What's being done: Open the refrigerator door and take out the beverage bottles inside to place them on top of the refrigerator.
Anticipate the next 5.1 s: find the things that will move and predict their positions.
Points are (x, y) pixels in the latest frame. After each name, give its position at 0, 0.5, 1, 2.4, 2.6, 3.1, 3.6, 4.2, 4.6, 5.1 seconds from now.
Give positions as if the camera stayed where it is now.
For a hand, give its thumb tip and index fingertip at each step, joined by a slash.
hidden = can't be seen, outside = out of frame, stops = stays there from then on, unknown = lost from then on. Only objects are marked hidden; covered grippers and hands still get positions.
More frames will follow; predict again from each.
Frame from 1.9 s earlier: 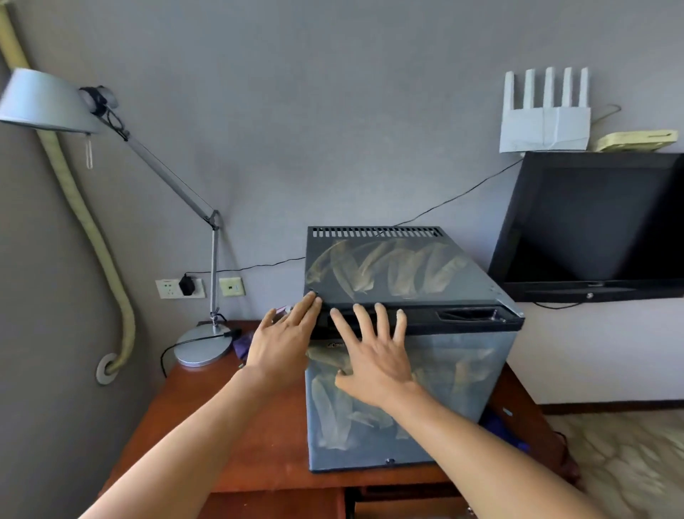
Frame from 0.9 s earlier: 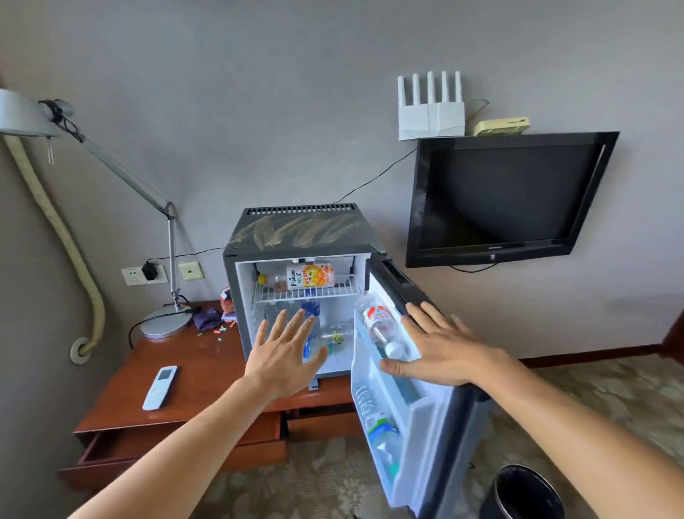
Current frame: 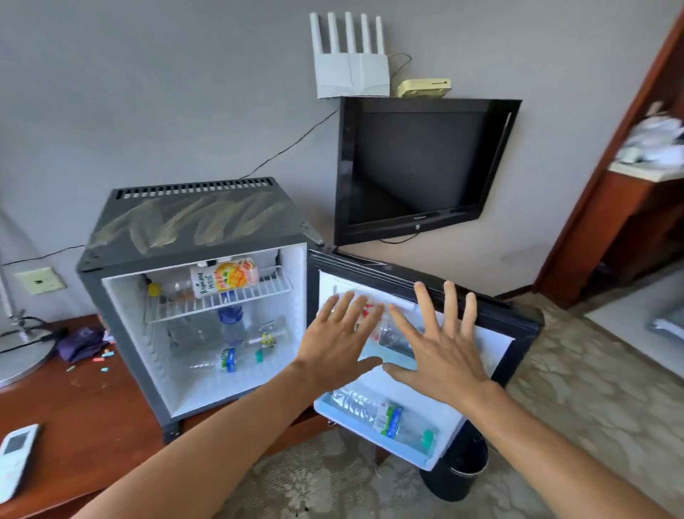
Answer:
mini fridge door: (411, 364) (372, 325) stops
clear bottle with red and white label: (387, 330) (350, 308) (153, 172) stops
Tropicana bottle with yellow cap: (210, 280) (210, 280) (210, 280) (200, 289) (207, 304) (224, 220) (209, 161) stops
left hand: (382, 359)/(377, 302) (337, 322)/(338, 284) (170, 177)/(147, 168) (197, 332)/(176, 299) (195, 349)/(171, 313) (170, 274)/(140, 220) (192, 247)/(165, 207) (212, 389)/(196, 355) (229, 404)/(211, 363) (209, 400)/(194, 363)
right hand: (385, 369)/(395, 310) (382, 347)/(396, 290) (357, 311)/(375, 276) (223, 288)/(213, 280) (225, 320)/(204, 283) (200, 253)/(232, 197) (184, 165)/(218, 151) (243, 372)/(245, 343) (244, 396)/(246, 365) (259, 384)/(245, 374)

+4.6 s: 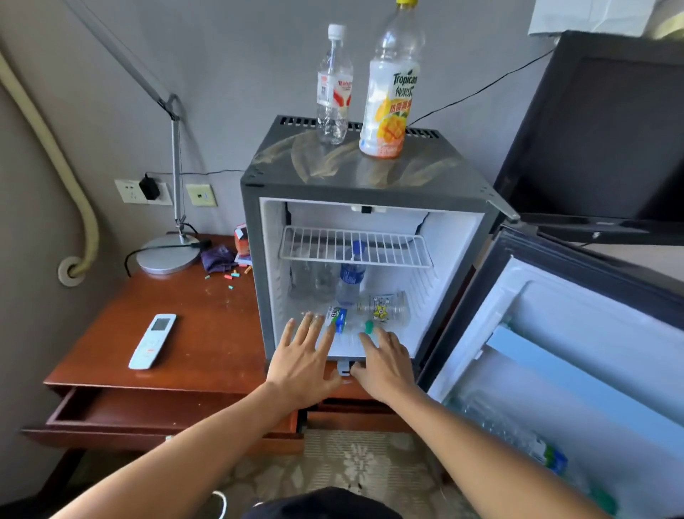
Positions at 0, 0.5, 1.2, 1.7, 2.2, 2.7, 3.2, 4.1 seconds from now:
water bottle with green cap: (337, 319) (337, 319) (344, 313) (343, 273) (325, 80) (308, 77) (290, 75) (308, 76)
left hand: (342, 369)/(332, 318) (321, 355)/(315, 312) (325, 345)/(329, 299) (349, 302)/(335, 258) (338, 77)/(300, 51) (324, 85)/(292, 57) (306, 78)/(274, 60) (300, 92)/(264, 78)
right hand: (355, 365)/(362, 333) (366, 357)/(352, 339) (359, 325)/(354, 321) (351, 260)/(345, 203) (365, 204)/(396, 115) (361, 348)/(365, 311) (374, 347)/(378, 312) (390, 334)/(390, 303)

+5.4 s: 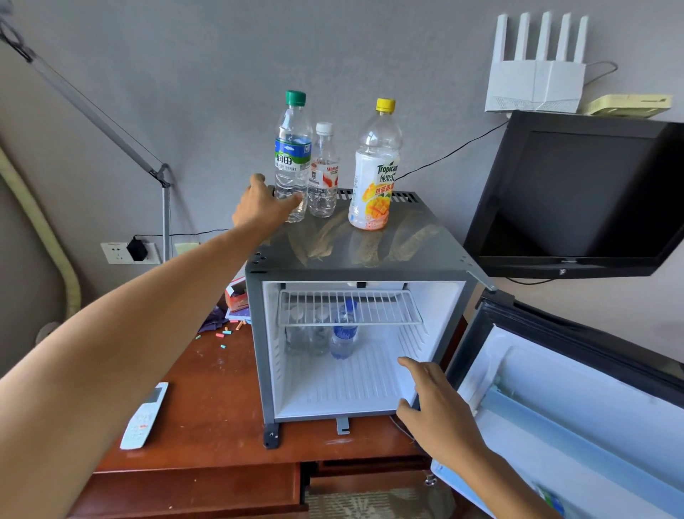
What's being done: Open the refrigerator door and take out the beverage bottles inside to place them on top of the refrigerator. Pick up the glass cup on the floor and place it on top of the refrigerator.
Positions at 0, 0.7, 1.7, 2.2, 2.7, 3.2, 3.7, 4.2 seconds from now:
water bottle with green cap: (292, 157) (297, 175) stops
clear cup with star print: outside outside outside outside outside outside outside (455, 260)
left hand: (301, 194)/(262, 179) (256, 211)/(229, 194) outside outside outside outside outside (421, 384)/(381, 296)
right hand: (402, 396)/(401, 353) (367, 391)/(368, 351) outside outside outside outside outside (438, 273)/(477, 242)

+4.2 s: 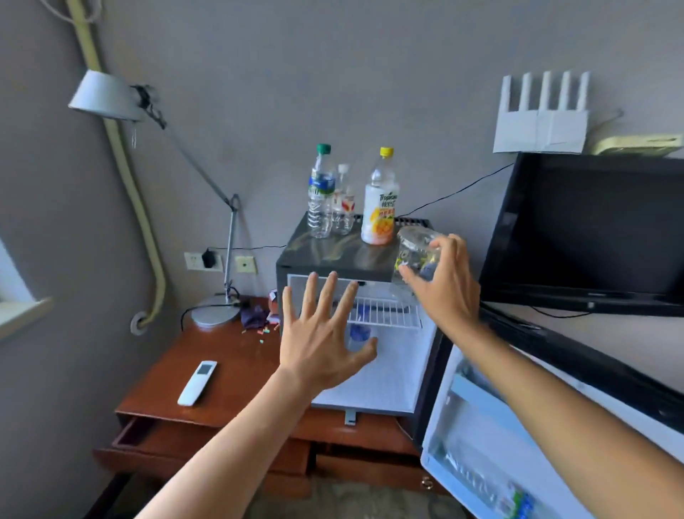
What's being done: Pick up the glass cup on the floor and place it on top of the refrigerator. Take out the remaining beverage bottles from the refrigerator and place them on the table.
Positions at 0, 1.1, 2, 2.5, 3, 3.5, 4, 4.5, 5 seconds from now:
clear cup with star print: (417, 260) (419, 223) stops
water bottle with blue cap and label: (360, 330) (360, 330) (360, 330) (363, 333) (365, 352) (339, 386) (245, 386) (248, 342) (245, 338)
left hand: (374, 338)/(354, 278) (336, 321)/(332, 284) (321, 410)/(320, 365) (322, 401)/(319, 361) (334, 401)/(332, 361) (346, 389)/(332, 349) (257, 383)/(243, 356) (259, 340)/(243, 326) (248, 333)/(225, 321)
right hand: (403, 269)/(433, 247) (383, 282)/(408, 260) (338, 366)/(352, 337) (341, 356)/(350, 327) (342, 380)/(350, 346) (313, 428)/(315, 402) (267, 434)/(255, 396) (291, 402)/(281, 366) (325, 384)/(321, 348)

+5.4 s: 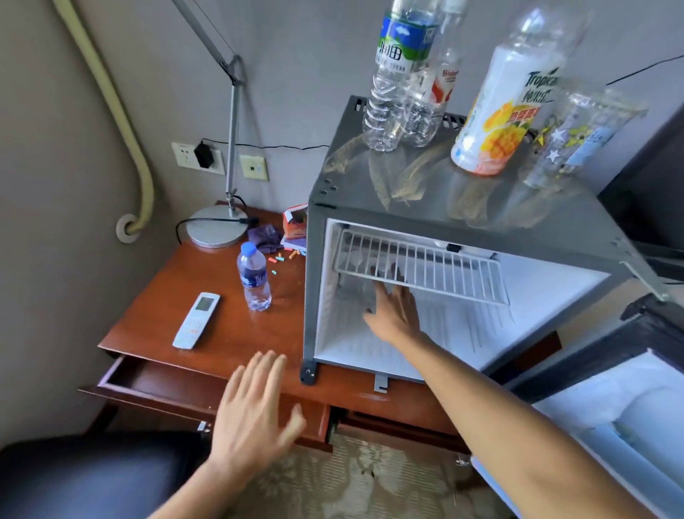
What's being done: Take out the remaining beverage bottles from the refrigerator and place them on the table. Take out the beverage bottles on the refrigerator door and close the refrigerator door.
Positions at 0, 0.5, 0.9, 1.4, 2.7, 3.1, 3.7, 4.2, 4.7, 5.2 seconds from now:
mini fridge door: (615, 417) (615, 417) (615, 417) (615, 417) (615, 417) (615, 417) (615, 417) (615, 417) (615, 417) outside
small clear bottle with white cap: (373, 287) (378, 294) (368, 342) (254, 345) (226, 301) stops
small clear bottle with white cap: (352, 280) (352, 280) (352, 280) (352, 280) (352, 280) (350, 283) (282, 390) (222, 332) stops
left hand: (294, 413)/(279, 363) (286, 433)/(274, 383) (317, 411)/(315, 371) (272, 355)/(248, 333) (326, 399)/(335, 347) (328, 400)/(336, 347) (300, 405)/(293, 363) (235, 325)/(218, 321) (231, 358)/(210, 347) (352, 503)/(326, 432)
right hand: (366, 311)/(376, 271) (377, 298)/(375, 284) (365, 362)/(360, 349) (298, 394)/(291, 353) (335, 300)/(363, 279) (337, 291)/(358, 279) (284, 400)/(294, 367) (268, 402)/(278, 358) (331, 436)/(339, 383) outside

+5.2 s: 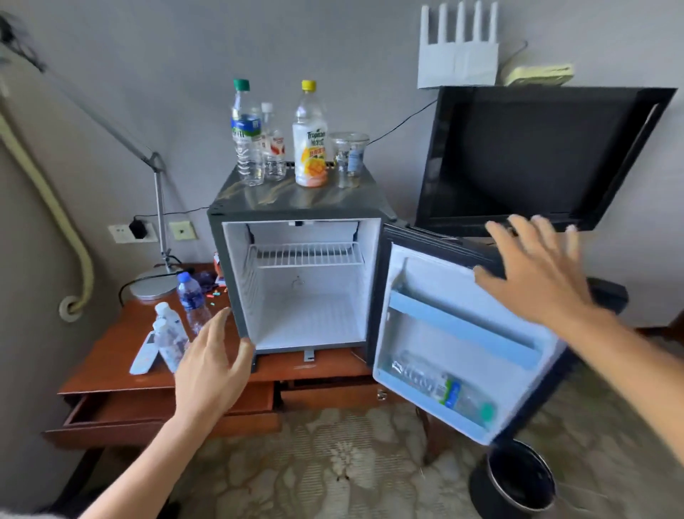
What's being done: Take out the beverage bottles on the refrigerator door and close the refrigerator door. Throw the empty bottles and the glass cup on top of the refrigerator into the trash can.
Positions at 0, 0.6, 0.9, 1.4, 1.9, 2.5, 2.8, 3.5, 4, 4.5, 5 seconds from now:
mini fridge door: (476, 332) (440, 346) (430, 345) (435, 348) (339, 354) (318, 306) (326, 301) (314, 301) stops
water bottle with green cap: (440, 387) (440, 387) (403, 393) (371, 378) (222, 319) (193, 245) (235, 197) (333, 172) (463, 248) (565, 390) (578, 450)
left hand: (246, 338)/(228, 309) (416, 424)/(414, 379) (413, 427)/(437, 398) (375, 422)/(392, 388) (243, 335)/(222, 295) (205, 215)/(169, 190) (229, 157)/(213, 143) (278, 133)/(283, 125) (449, 229)/(451, 199) (584, 401)/(583, 348) (559, 416)/(547, 380)
right hand: (478, 266)/(498, 224) (478, 334)/(511, 275) (459, 337)/(503, 276) (445, 349)/(497, 280) (308, 350)/(325, 288) (235, 279)/(244, 230) (232, 263)/(247, 217) (291, 165)/(304, 148) (421, 243)/(441, 209) (584, 356)/(592, 356) (598, 429)/(615, 428)

